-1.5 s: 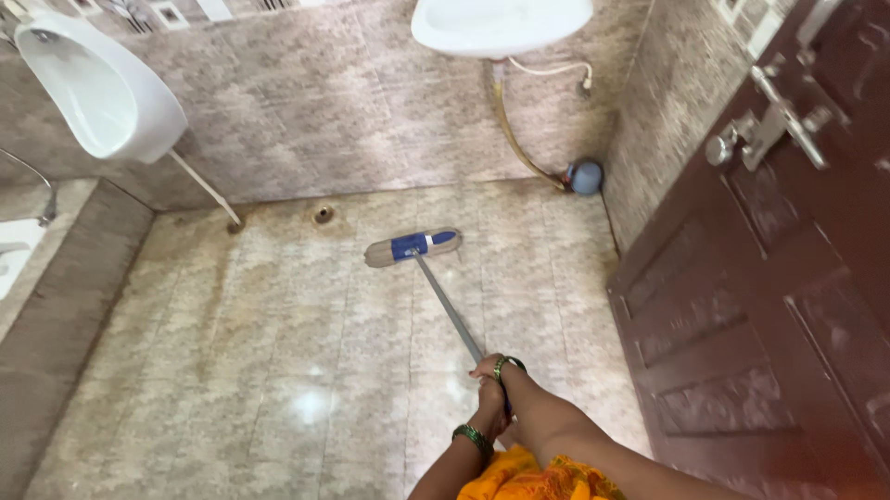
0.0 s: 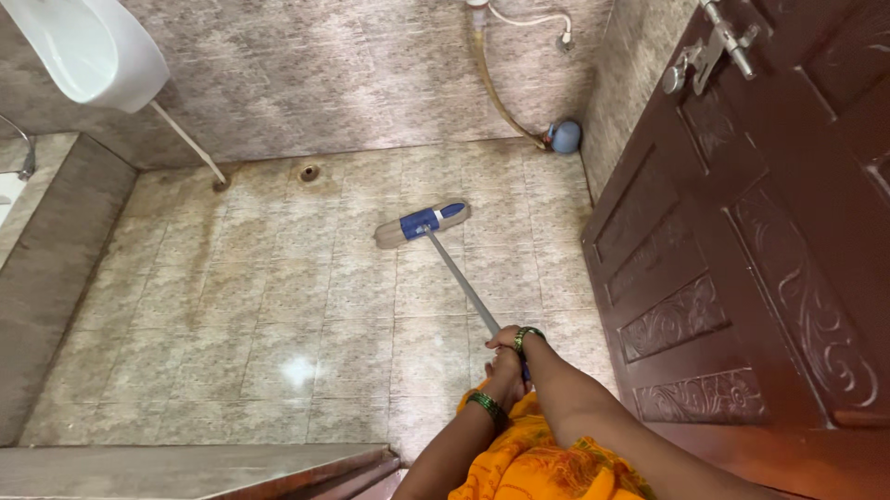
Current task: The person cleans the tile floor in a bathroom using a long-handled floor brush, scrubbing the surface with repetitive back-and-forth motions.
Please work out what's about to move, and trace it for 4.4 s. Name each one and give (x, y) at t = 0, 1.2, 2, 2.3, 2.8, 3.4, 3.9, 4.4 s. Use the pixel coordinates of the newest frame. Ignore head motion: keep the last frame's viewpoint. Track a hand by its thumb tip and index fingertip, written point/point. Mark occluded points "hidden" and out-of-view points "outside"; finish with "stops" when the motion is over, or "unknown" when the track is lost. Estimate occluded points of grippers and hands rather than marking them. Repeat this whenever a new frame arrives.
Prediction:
long-handled flat mop with blue and grey head: (428, 231) (426, 169) (438, 234) (438, 255) (426, 208) (421, 161) (431, 189) (452, 258)
left hand: (495, 344)/(518, 344) (483, 273)/(507, 274) (499, 343)/(523, 348) (500, 356)/(525, 356) (490, 313)/(513, 319) (483, 271)/(505, 278) (491, 305)/(511, 315) (525, 367)/(547, 376)
right hand: (483, 345)/(491, 356) (466, 287)/(479, 293) (478, 358)/(490, 365) (480, 368)/(492, 373) (471, 326)/(481, 329) (470, 289)/(481, 291) (472, 317)/(483, 321) (505, 376)/(516, 377)

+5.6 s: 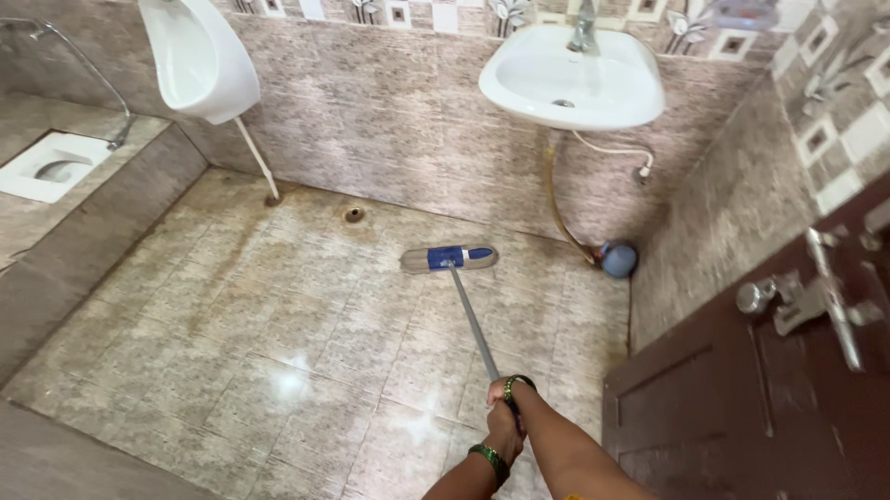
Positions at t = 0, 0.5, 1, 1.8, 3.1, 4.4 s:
long-handled flat mop with blue and grey head: (452, 265) (452, 255) (445, 324) (421, 292) (389, 356) (357, 251)
left hand: (500, 389)/(515, 399) (480, 390)/(499, 407) (472, 477)/(492, 493) (462, 420)/(477, 437) (430, 490)/outside (400, 349)/(418, 357)
right hand: (478, 401)/(487, 406) (468, 402)/(479, 405) (460, 486)/(463, 484) (450, 435)/(456, 439) outside (399, 366)/(406, 368)

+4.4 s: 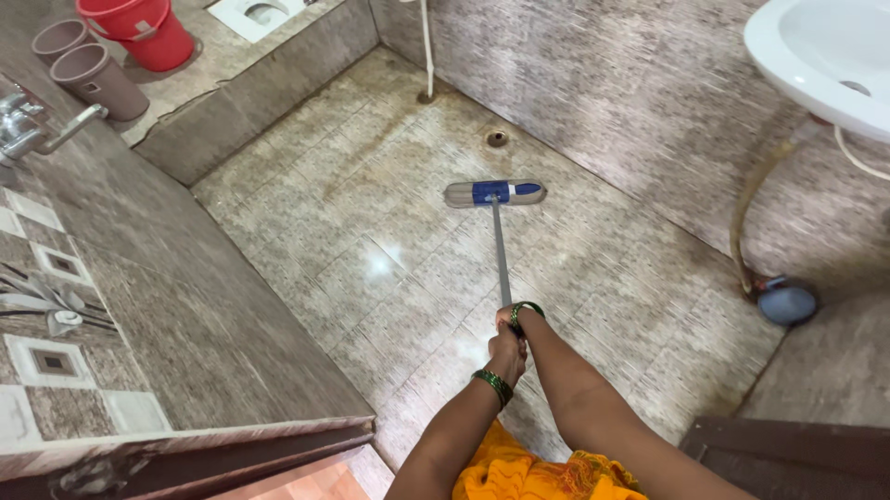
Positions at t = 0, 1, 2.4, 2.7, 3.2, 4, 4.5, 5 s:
long-handled flat mop with blue and grey head: (495, 201) (450, 288) (440, 205) (427, 248) (405, 344) (402, 268) (399, 212) (393, 236)
left hand: (500, 318)/(516, 335) (470, 429)/(493, 445) (466, 337)/(483, 351) (455, 375)/(475, 392) (448, 476)/(470, 489) (440, 400)/(459, 414) (438, 327)/(453, 341) (428, 361)/(446, 374)
right hand: (491, 332)/(497, 337) (463, 438)/(471, 442) (458, 347)/(464, 346) (445, 385)/(452, 387) (443, 473)/(451, 477) (432, 407)/(442, 409) (426, 336)/(434, 340) (417, 369)/(423, 372)

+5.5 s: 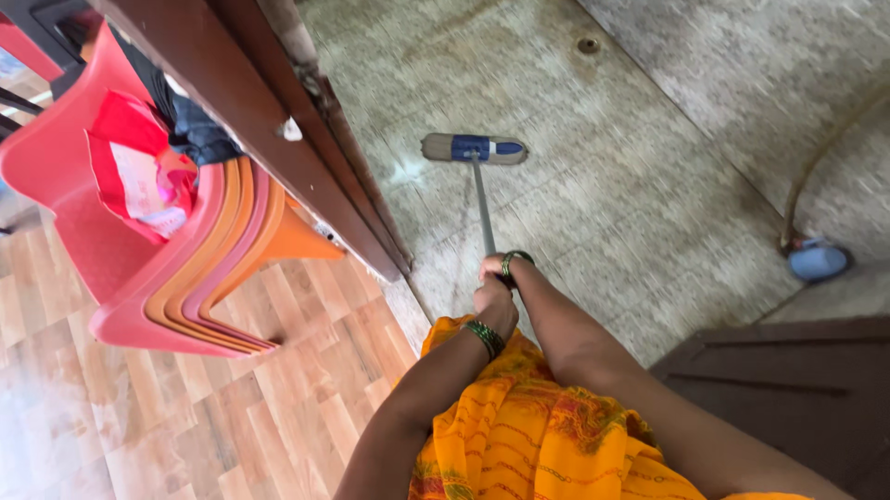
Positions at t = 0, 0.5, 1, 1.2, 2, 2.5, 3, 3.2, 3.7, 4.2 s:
long-handled flat mop with blue and grey head: (474, 158) (475, 157) (489, 78) (488, 58) (474, 83) (453, 150) (455, 120) (460, 90) (455, 55) (459, 77)
left hand: (488, 275)/(505, 292) (498, 274)/(518, 289) (507, 197)/(529, 209) (510, 176)/(527, 185) (491, 203)/(504, 214) (485, 277)/(505, 291) (493, 249)/(512, 259) (496, 212)/(515, 223) (486, 169)/(507, 181) (491, 201)/(515, 211)
right hand: (476, 279)/(483, 283) (489, 280)/(494, 286) (493, 209)/(498, 213) (494, 189)/(499, 193) (479, 209)/(490, 210) (474, 281)/(482, 282) (482, 251)/(489, 254) (483, 219)/(490, 222) (476, 182)/(484, 185) (478, 211)/(486, 214)

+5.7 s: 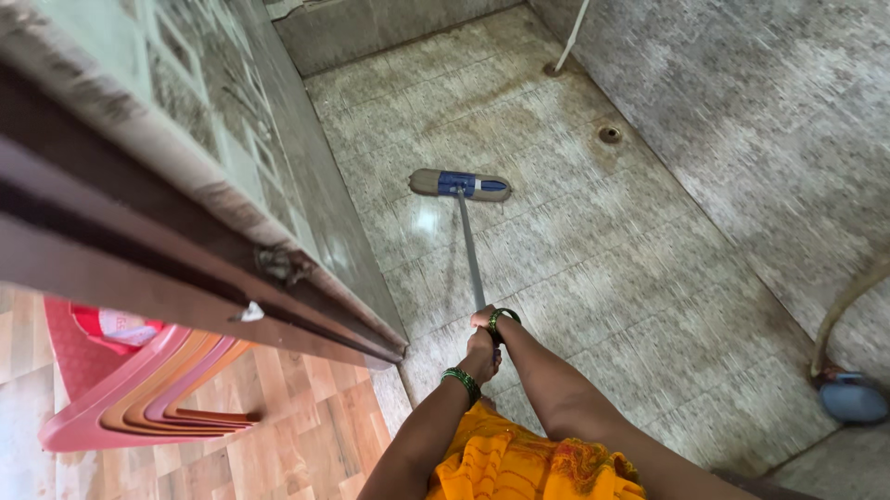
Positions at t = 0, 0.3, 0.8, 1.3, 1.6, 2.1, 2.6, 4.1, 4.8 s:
long-handled flat mop with blue and grey head: (460, 192) (466, 174) (460, 213) (453, 269) (461, 245) (488, 185) (485, 182) (502, 208) (521, 174)
left hand: (478, 324)/(494, 341) (482, 307)/(500, 327) (475, 353)/(491, 377) (474, 410)/(487, 436) (487, 389)/(503, 412) (509, 323)/(524, 345) (500, 329)/(511, 353) (501, 343)/(510, 363) (509, 310)/(520, 335)
right hand: (463, 327)/(473, 329) (467, 312)/(477, 313) (462, 353)/(471, 355) (457, 410)/(461, 412) (467, 384)/(469, 384) (490, 321)/(494, 325) (482, 326)/(484, 330) (484, 337)/(487, 343) (495, 308)/(496, 314)

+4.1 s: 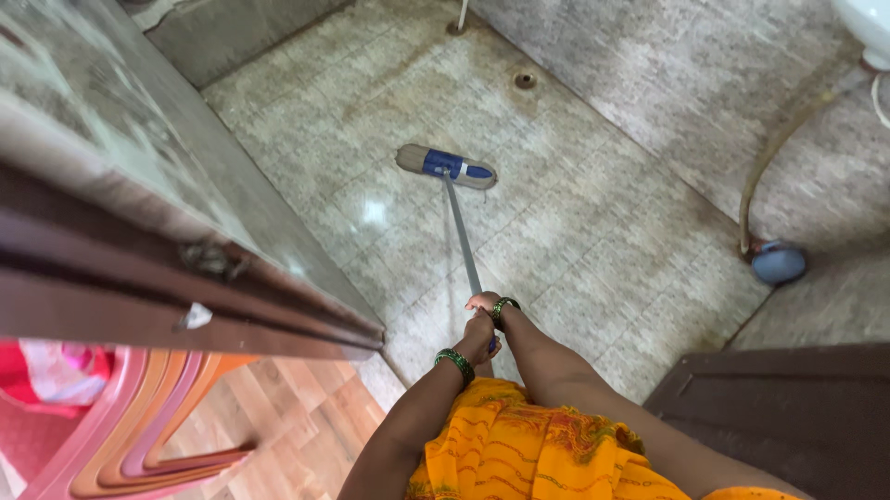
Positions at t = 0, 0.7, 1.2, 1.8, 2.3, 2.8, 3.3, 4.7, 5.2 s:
long-handled flat mop with blue and grey head: (446, 175) (457, 138) (453, 201) (459, 208) (477, 150) (486, 121) (486, 177) (518, 151) (532, 112)
left hand: (478, 304)/(491, 321) (478, 271)/(494, 292) (465, 345)/(481, 372) (466, 354)/(479, 383) (482, 281)/(496, 306) (488, 261)/(503, 286) (482, 306)/(495, 334) (503, 264)/(514, 291) (526, 237)/(539, 267)
right hand: (461, 304)/(465, 309) (464, 274)/(467, 280) (450, 341)/(453, 345) (452, 352)/(458, 356) (469, 281)/(474, 287) (474, 261)/(480, 265) (469, 306)/(472, 307) (487, 268)/(489, 270) (504, 247)/(510, 253)

